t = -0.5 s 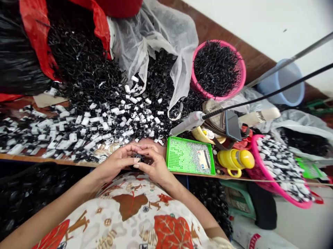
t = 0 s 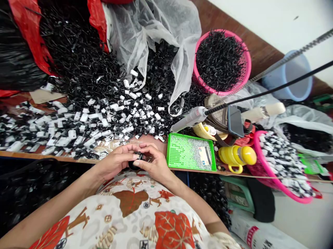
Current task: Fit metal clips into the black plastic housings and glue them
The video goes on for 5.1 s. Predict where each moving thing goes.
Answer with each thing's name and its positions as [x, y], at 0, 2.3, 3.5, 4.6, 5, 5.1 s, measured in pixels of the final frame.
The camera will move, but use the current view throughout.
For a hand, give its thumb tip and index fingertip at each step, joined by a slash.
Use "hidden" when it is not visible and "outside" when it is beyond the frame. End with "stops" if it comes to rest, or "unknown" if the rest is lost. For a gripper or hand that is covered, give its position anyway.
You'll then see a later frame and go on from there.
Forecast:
round black plastic housing: [136, 161] [142, 149] [142, 151] [114, 155] [128, 154] [125, 154]
small black plastic insert: hidden hidden [211, 120] [141, 157] [133, 148] [128, 149]
left hand: [138, 155]/[140, 151] [137, 148]/[140, 144] [141, 149]/[141, 141] [116, 152]/[114, 147] [131, 152]/[129, 147] [130, 152]/[128, 148]
right hand: [133, 164]/[138, 152] [175, 100]/[177, 98] [217, 111]/[215, 113] [142, 159]/[143, 158] [135, 149]/[136, 147] [131, 153]/[127, 146]

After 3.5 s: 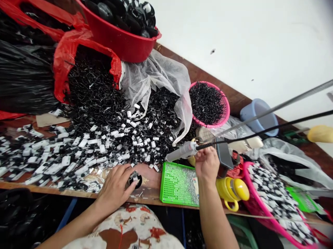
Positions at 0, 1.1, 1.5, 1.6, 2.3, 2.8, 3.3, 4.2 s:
round black plastic housing: [135, 181] [106, 186] [120, 185] [117, 185] [110, 185] [111, 181] [112, 176] [121, 188]
small black plastic insert: [202, 152] [133, 188] [127, 178] [121, 179] hidden hidden hidden hidden
thin black plastic lever: hidden hidden hidden hidden hidden [132, 132] [126, 170] [120, 179]
left hand: [134, 179]/[136, 169] [109, 183]/[107, 176] [125, 183]/[123, 177] [124, 183]/[122, 177] [114, 182]/[112, 175] [117, 177]/[113, 174] [115, 171]/[112, 167] [128, 190]/[124, 184]
right hand: [206, 145]/[205, 146] [133, 191]/[135, 189] [128, 179]/[130, 177] [124, 183]/[121, 176] [143, 142]/[139, 141] [131, 132]/[131, 131] [128, 178]/[122, 175] [126, 180]/[133, 187]

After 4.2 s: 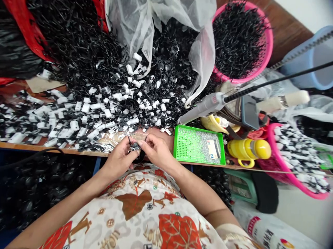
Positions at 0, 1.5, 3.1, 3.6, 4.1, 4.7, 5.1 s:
round black plastic housing: [135, 149] [126, 143] [124, 153] hidden hidden [115, 147] [113, 147]
thin black plastic lever: [132, 142] [111, 141] hidden hidden hidden hidden hidden
left hand: [142, 151]/[138, 146] [122, 139]/[125, 135] [121, 138]/[125, 140] unknown
right hand: [139, 142]/[147, 148] [143, 116]/[146, 119] [132, 149]/[129, 148] [147, 88]/[144, 79] [158, 98]/[154, 96] [151, 108]/[149, 107] [154, 104]/[149, 100]

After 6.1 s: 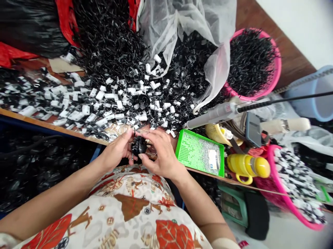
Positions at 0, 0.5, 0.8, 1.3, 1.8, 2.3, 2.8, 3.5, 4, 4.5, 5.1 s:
grey electric screwdriver: [213, 115] [213, 115] [213, 115] [213, 115] [213, 115] [210, 111] [188, 121] [201, 128] [195, 128] [169, 129] [220, 129]
round black plastic housing: [137, 146] [138, 145] [137, 143] [140, 151] [140, 134] [143, 139] [142, 139] [142, 141] [141, 140] [136, 138] [173, 153]
left hand: [132, 129]/[142, 137] [144, 149]/[142, 136] [139, 150]/[140, 128] [142, 154]/[146, 147] [143, 144]/[147, 132] [148, 136]/[141, 130] [148, 136]/[141, 133] [150, 138]/[143, 134] [150, 137]/[144, 135] [150, 144]/[143, 138] [179, 143]/[171, 146]
right hand: [144, 154]/[141, 134] [145, 151]/[144, 134] [147, 154]/[146, 148] [145, 150]/[143, 149] [147, 140]/[147, 145] [188, 120]/[195, 115] [167, 122]/[177, 113] [167, 127]/[172, 116] [159, 128]/[170, 113] [139, 133]/[146, 128] [199, 127]/[200, 126]

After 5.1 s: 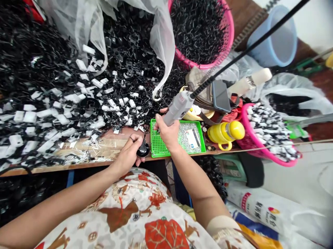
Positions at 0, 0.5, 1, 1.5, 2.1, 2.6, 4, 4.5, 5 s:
grey electric screwdriver: [177, 109] [195, 109] [176, 112] [179, 108] [183, 109] [181, 112] [175, 112] [170, 110] [169, 112]
left hand: [145, 137]/[141, 142] [145, 137]/[141, 142] [146, 140]/[143, 144] [145, 139]/[142, 143] [151, 146]/[143, 142] [153, 149]/[143, 142] [152, 153]/[146, 145] [151, 156]/[148, 146] [147, 151]/[149, 146]
right hand: [156, 114]/[160, 112] [164, 114]/[168, 104] [148, 123]/[151, 120] [158, 114]/[161, 113] [161, 114]/[166, 105] [151, 119]/[155, 110] [148, 120]/[152, 114] [144, 120]/[148, 111] [145, 121]/[150, 113]

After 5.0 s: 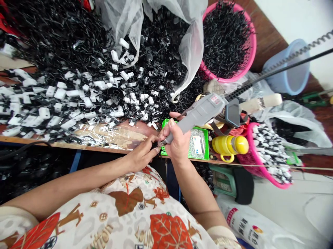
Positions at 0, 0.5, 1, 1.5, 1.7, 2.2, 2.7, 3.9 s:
grey electric screwdriver: [197, 116] [205, 124] [199, 135] [203, 124] [189, 122] [186, 108] [189, 102] [189, 102]
left hand: [159, 147]/[161, 143] [159, 147]/[159, 145] [162, 153]/[159, 144] [54, 178]/[62, 166] [38, 180]/[35, 163] [130, 135]/[133, 130] [103, 110]/[102, 112] [119, 133]/[126, 127]
right hand: [172, 120]/[174, 113] [173, 125]/[176, 119] [165, 131]/[171, 129] [177, 125]/[179, 119] [162, 122]/[168, 117] [173, 119]/[182, 112] [134, 130]/[136, 129] [135, 129]/[138, 133]

